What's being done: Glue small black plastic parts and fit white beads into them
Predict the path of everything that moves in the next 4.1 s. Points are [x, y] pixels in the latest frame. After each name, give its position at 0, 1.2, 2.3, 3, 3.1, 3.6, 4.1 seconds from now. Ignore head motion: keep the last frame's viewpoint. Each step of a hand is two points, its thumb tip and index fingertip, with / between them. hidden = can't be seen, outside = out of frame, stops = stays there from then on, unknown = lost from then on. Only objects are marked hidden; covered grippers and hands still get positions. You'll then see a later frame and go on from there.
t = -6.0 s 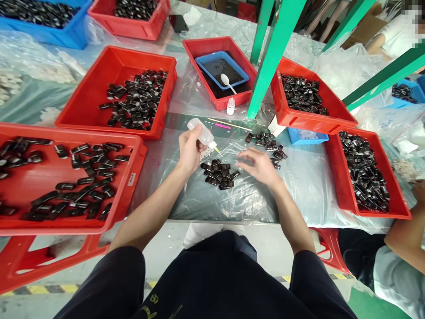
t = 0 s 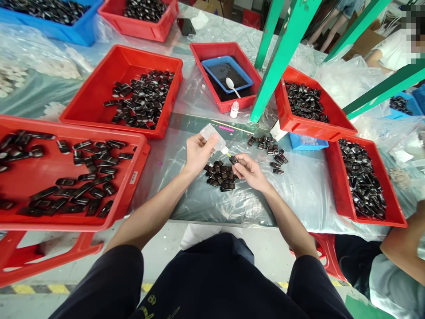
clear glue squeeze bottle: [213, 137] [212, 137] [212, 136] [205, 134] stops
small black plastic part: [234, 160] [236, 160] [236, 159] [237, 185] stops
small black plastic part: [275, 165] [275, 165] [275, 165] [274, 161] [274, 161] [263, 159] [256, 154]
left hand: [220, 132]/[215, 144] [216, 131]/[213, 146] [216, 130]/[215, 144] [206, 121]/[205, 139] [205, 120]/[205, 139] [206, 121]/[207, 140] [206, 122]/[206, 143]
right hand: [235, 164]/[232, 162] [232, 164]/[234, 158] [232, 162]/[234, 157] [260, 158]/[259, 157] [270, 162]/[269, 159] [262, 161]/[261, 159] [252, 153]/[249, 155]

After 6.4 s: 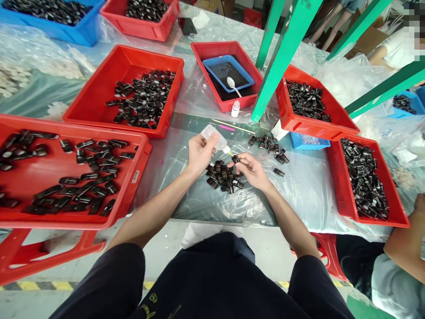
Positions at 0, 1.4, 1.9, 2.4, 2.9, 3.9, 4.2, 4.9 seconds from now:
clear glue squeeze bottle: [214, 137] [214, 136] [214, 136] [213, 136] [215, 136] [207, 133] stops
small black plastic part: [236, 159] [238, 156] [240, 158] [239, 158] [241, 157] [245, 164] hidden hidden
small black plastic part: hidden hidden hidden hidden hidden hidden [280, 158] [257, 147]
left hand: [220, 132]/[217, 145] [219, 130]/[216, 142] [219, 129]/[215, 145] [220, 129]/[214, 144] [221, 131]/[215, 145] [206, 119]/[210, 139] [203, 117]/[205, 134] [203, 118]/[207, 136]
right hand: [236, 163]/[234, 162] [241, 158]/[231, 155] [236, 162]/[237, 155] [235, 161]/[237, 156] [236, 160]/[238, 155] [237, 165]/[236, 159] [279, 151]/[279, 150] [254, 150]/[261, 149]

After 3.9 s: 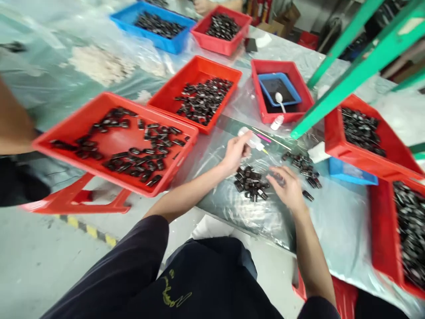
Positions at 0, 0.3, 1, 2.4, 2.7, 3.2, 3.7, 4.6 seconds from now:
clear glue squeeze bottle: [251, 139] [249, 137] [249, 138] [254, 141] [255, 143] [255, 143] [258, 145] [259, 146]
small black plastic part: hidden [313, 181] [293, 164] [276, 167] [275, 168] [274, 169] stops
left hand: [254, 127]/[251, 145] [252, 125]/[248, 140] [251, 126]/[249, 141] [261, 133]/[253, 148] [263, 135]/[253, 149] [263, 136]/[255, 149] [267, 142]/[256, 152] [268, 143]/[254, 153]
right hand: [269, 176]/[268, 170] [314, 173]/[313, 172] [290, 166]/[296, 167] [276, 170]/[273, 168] [276, 171]/[273, 169] [274, 172]/[272, 169] stops

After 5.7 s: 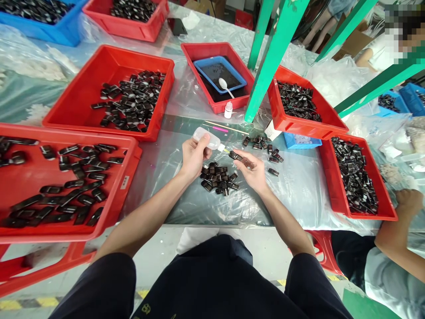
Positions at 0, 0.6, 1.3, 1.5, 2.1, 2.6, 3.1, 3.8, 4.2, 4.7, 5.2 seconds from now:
clear glue squeeze bottle: [207, 138] [207, 138] [206, 139] [199, 135] [197, 133] [197, 134] [198, 135] [204, 137] [208, 138] stops
small black plastic part: [234, 155] [235, 156] [235, 156] [235, 156] [214, 195] stops
small black plastic part: hidden hidden hidden hidden [271, 156] [249, 161] [253, 161] [235, 157] stops
left hand: [212, 132]/[209, 147] [212, 133]/[208, 148] [209, 130]/[209, 149] [201, 125]/[202, 145] [196, 122]/[198, 142] [196, 122]/[198, 142] [199, 123]/[199, 143] [207, 128]/[207, 146] [211, 131]/[211, 145] [217, 134]/[212, 149] [215, 134]/[210, 149]
right hand: [233, 160]/[230, 152] [233, 160]/[230, 153] [235, 160]/[235, 151] [233, 160]/[233, 151] [266, 160]/[265, 157] [247, 162]/[243, 161] [243, 159]/[246, 165] [234, 160]/[233, 158] [234, 162]/[232, 159] stops

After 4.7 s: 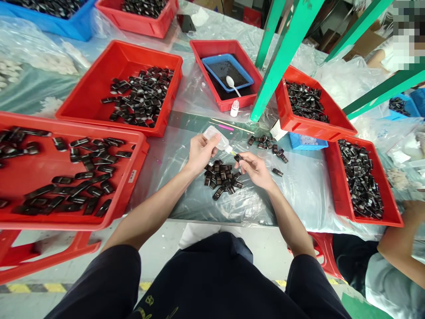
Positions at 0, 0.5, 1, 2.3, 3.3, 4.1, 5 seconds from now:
clear glue squeeze bottle: [216, 138] [216, 138] [216, 138] [215, 136] [215, 136] [211, 134] [202, 123]
small black plastic part: [238, 159] [238, 159] [239, 158] [242, 155] [244, 154] [251, 147] [250, 149]
left hand: [224, 132]/[218, 146] [222, 132]/[216, 146] [221, 133]/[217, 146] [220, 130]/[217, 148] [216, 129]/[217, 145] [210, 124]/[213, 139] [210, 128]/[198, 121]
right hand: [239, 162]/[235, 159] [240, 161]/[235, 159] [240, 161]/[235, 158] [239, 158]/[236, 150] [241, 156]/[239, 147] [249, 151]/[243, 144] [247, 151]/[250, 148]

